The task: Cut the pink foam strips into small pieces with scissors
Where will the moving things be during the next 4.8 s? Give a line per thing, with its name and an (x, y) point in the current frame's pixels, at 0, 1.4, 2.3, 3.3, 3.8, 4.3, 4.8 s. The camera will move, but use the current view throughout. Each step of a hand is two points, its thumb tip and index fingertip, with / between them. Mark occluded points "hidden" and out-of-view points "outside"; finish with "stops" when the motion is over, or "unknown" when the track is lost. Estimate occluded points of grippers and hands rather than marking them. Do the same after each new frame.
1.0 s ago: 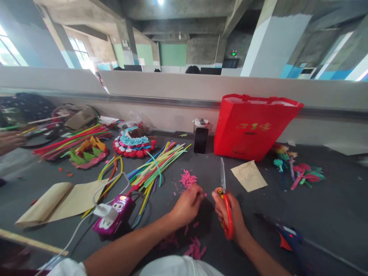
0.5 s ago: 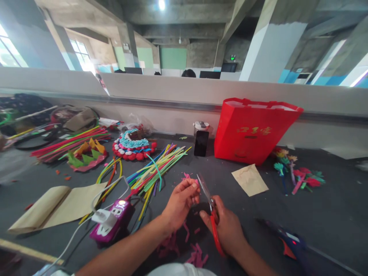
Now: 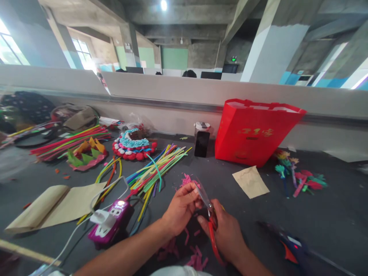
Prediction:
red and yellow scissors: (211, 214) (210, 216) (212, 212) (222, 208) (223, 208) (217, 212) (211, 216)
pink foam strip: (197, 186) (196, 189) (196, 185) (205, 201) (210, 210) (204, 195) (196, 187)
left hand: (200, 192)/(199, 192) (201, 192)/(200, 194) (199, 189)/(199, 191) (206, 211)/(210, 214) (209, 211)/(208, 215) (205, 200)/(204, 199) (200, 190)/(198, 191)
right hand: (202, 217)/(207, 210) (202, 215)/(209, 214) (203, 213)/(209, 216) (209, 207)/(212, 212) (212, 204)/(212, 211) unknown

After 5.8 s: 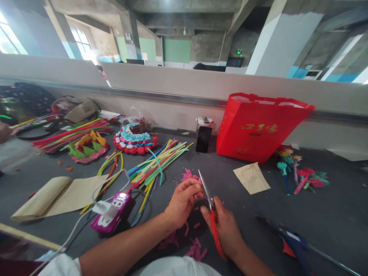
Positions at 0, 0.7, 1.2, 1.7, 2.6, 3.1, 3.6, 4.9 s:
red and yellow scissors: (212, 210) (211, 210) (224, 202) (224, 204) (225, 204) (211, 208) (210, 207) (215, 201)
pink foam strip: (199, 182) (198, 182) (208, 196) (208, 202) (209, 199) (197, 181) (196, 181) (194, 180)
left hand: (201, 186)/(200, 186) (201, 186)/(200, 186) (206, 202)/(207, 200) (207, 207)/(209, 207) (209, 202)/(209, 202) (200, 185)/(197, 185) (200, 185)/(197, 185) (196, 179)/(193, 183)
right hand: (203, 208)/(208, 210) (202, 208)/(207, 211) (211, 200)/(210, 199) (211, 201)/(211, 204) (212, 200)/(212, 203) (202, 208)/(208, 203) (203, 206)/(210, 207) (208, 202)/(213, 201)

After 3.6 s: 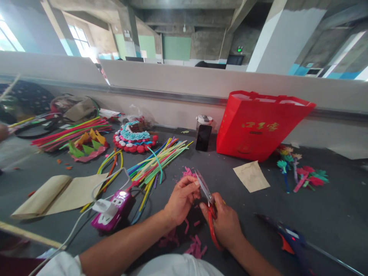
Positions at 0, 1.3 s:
red and yellow scissors: (210, 205) (215, 200)
left hand: (200, 183)/(197, 184) (195, 177)/(193, 181)

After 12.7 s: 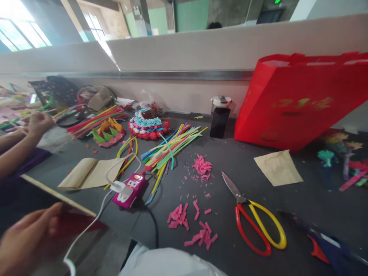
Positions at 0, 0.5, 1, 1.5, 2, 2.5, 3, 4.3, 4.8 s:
red and yellow scissors: (248, 209) (248, 209) (248, 209) (248, 209) (246, 207) (250, 223) (226, 225) (232, 216) (219, 224)
pink foam strip: hidden hidden hidden hidden (209, 200) (198, 188) (210, 199) (214, 201) (206, 193)
blue hot glue gun: (328, 247) (328, 247) (314, 242) (309, 229) (312, 238) stops

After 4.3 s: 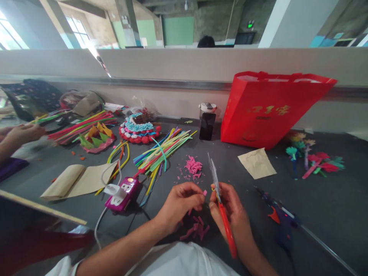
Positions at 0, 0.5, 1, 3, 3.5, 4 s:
red and yellow scissors: (220, 205) (210, 214) (211, 213) (226, 209) (226, 210) (227, 203)
pink foam strip: (205, 193) (197, 186) (198, 189) (177, 187) (154, 219) (123, 262)
left hand: (206, 197)/(204, 197) (200, 191)/(197, 189) (202, 191)/(199, 191) (176, 190)/(174, 191) unknown
right hand: (212, 202)/(214, 187) (204, 211)/(208, 197) (208, 211)/(209, 198) (215, 205)/(218, 197) (217, 209)/(220, 198) (215, 202)/(219, 191)

